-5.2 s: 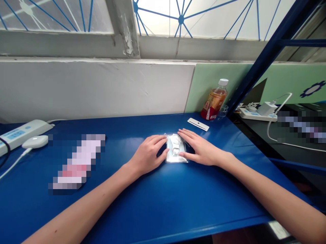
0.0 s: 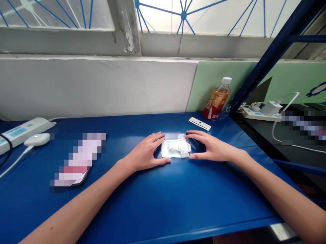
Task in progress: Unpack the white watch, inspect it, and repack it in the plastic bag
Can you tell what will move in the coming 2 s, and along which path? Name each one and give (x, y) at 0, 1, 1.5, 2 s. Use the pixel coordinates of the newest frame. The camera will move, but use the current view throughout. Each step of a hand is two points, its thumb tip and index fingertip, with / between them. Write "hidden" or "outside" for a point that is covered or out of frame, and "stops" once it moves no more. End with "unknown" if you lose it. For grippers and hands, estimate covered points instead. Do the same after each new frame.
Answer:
left hand: (170, 162)/(168, 138) (169, 157)/(169, 140) (166, 150)/(167, 138) (168, 155)/(167, 129)
right hand: (192, 158)/(184, 138) (192, 159)/(183, 139) (194, 143)/(187, 140) (191, 138)/(189, 136)

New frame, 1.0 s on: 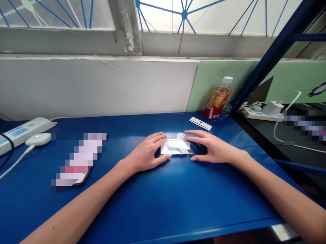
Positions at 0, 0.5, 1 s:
left hand: (170, 157)/(170, 140) (167, 150)/(168, 138) (169, 155)/(168, 128)
right hand: (193, 159)/(183, 139) (194, 143)/(187, 140) (192, 138)/(190, 136)

